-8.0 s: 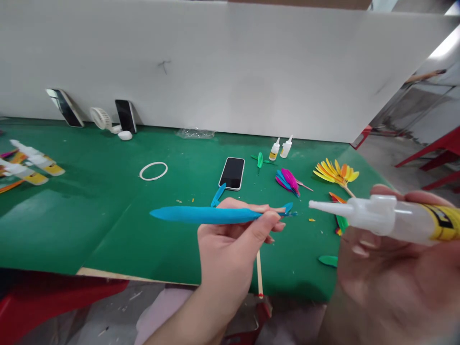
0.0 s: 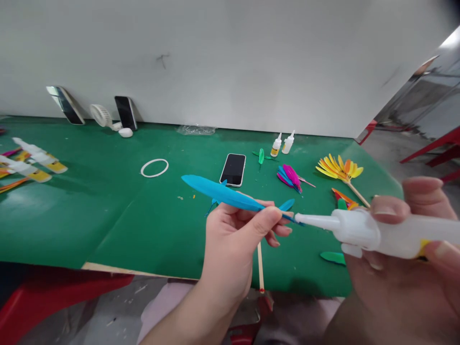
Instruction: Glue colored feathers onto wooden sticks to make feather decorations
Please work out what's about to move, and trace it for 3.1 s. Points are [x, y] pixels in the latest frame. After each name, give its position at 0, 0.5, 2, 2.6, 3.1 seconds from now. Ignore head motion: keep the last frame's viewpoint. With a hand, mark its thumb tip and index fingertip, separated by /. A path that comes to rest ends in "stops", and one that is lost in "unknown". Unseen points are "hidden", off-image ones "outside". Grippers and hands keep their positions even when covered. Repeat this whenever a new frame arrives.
clear glue bottle with yellow label: [395, 235] [395, 239] hidden [386, 228] [384, 227]
left hand: [279, 207]/[275, 207] [277, 203]/[273, 205] [271, 201]/[269, 201] stops
right hand: [431, 236]/[413, 182] [429, 246]/[415, 186] unknown

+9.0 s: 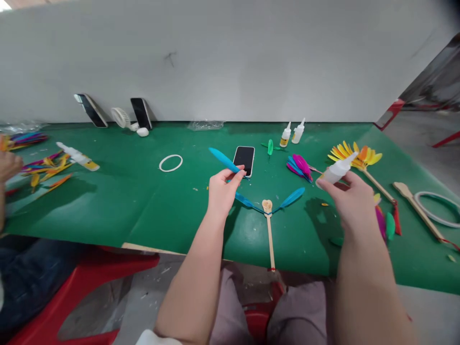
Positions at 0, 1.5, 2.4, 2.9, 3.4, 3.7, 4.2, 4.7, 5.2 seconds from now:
clear glue bottle with yellow label: [337, 171] [319, 185] stops
long blue feather: [227, 162] [290, 191] [289, 197] [290, 197] [291, 198] [291, 197] [292, 196] stops
left hand: [244, 171]/[244, 167] [259, 191]/[259, 192] [267, 216]/[266, 216] [271, 225]/[271, 226] [276, 226]/[269, 227] stops
right hand: [318, 180]/[325, 171] [286, 187]/[295, 186] [288, 191]/[295, 185] [290, 192]/[294, 182] [289, 193]/[294, 181] [289, 194]/[296, 180] [299, 189]/[302, 182] [301, 197]/[297, 202] [279, 211]/[272, 215]

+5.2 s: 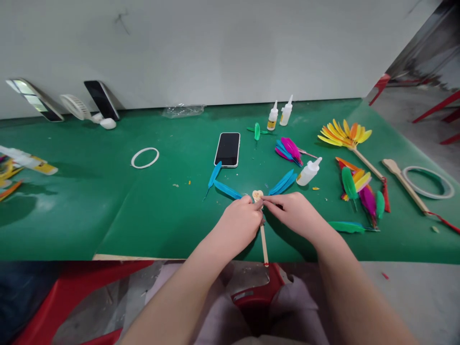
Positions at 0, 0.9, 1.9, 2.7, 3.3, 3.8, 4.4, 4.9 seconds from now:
clear glue bottle with yellow label: [308, 173] [308, 173] [308, 173] [308, 173] [308, 173] [308, 173] [311, 173] [323, 159]
long blue feather: [213, 175] [213, 175] [213, 175] [213, 175] [213, 175] [212, 172] [202, 166] [244, 208]
left hand: [265, 218]/[258, 221] [264, 219]/[259, 220] [265, 224]/[258, 218] [266, 223]/[259, 217] [266, 220]/[257, 222] [216, 176]/[213, 174] [204, 169]/[202, 171] [237, 194]/[244, 178]
right hand: [268, 201]/[261, 206] [276, 204]/[261, 199] [272, 207]/[259, 204] [270, 210]/[267, 212] [271, 210]/[269, 215] [302, 181]/[289, 175] [298, 180]/[311, 168] [323, 163]/[319, 156]

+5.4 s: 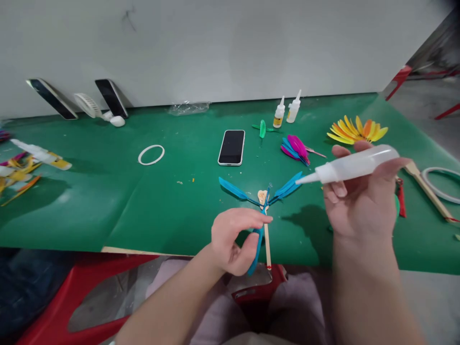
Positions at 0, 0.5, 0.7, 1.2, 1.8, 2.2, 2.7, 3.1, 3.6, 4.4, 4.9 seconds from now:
clear glue bottle with yellow label: [354, 166] [337, 177] [343, 176] [326, 172] [322, 172] [326, 172] [326, 172] [327, 173] [326, 167] [315, 169] [323, 176]
long blue feather: [258, 238] [263, 233] [265, 233] [266, 233] [267, 232] [266, 232] [266, 231] [267, 230] [270, 242] [272, 241] [273, 227]
left hand: [254, 238]/[268, 230] [266, 258]/[273, 251] [272, 261]/[273, 255] [272, 265]/[273, 262] [270, 270]/[270, 261] [272, 269]/[272, 257] [272, 268]/[270, 258] [273, 268]/[273, 259] [273, 266]/[278, 251] [273, 264]/[280, 244] [275, 263]/[282, 242]
right hand: [397, 152]/[355, 146] [382, 184]/[337, 167] [391, 171]/[343, 163] [358, 155]/[323, 159] [365, 152]/[326, 159] [375, 152]/[332, 158] [373, 154]/[331, 156] [376, 154]/[332, 158] [371, 151]/[334, 156] [356, 160]/[329, 160] [362, 158]/[333, 161]

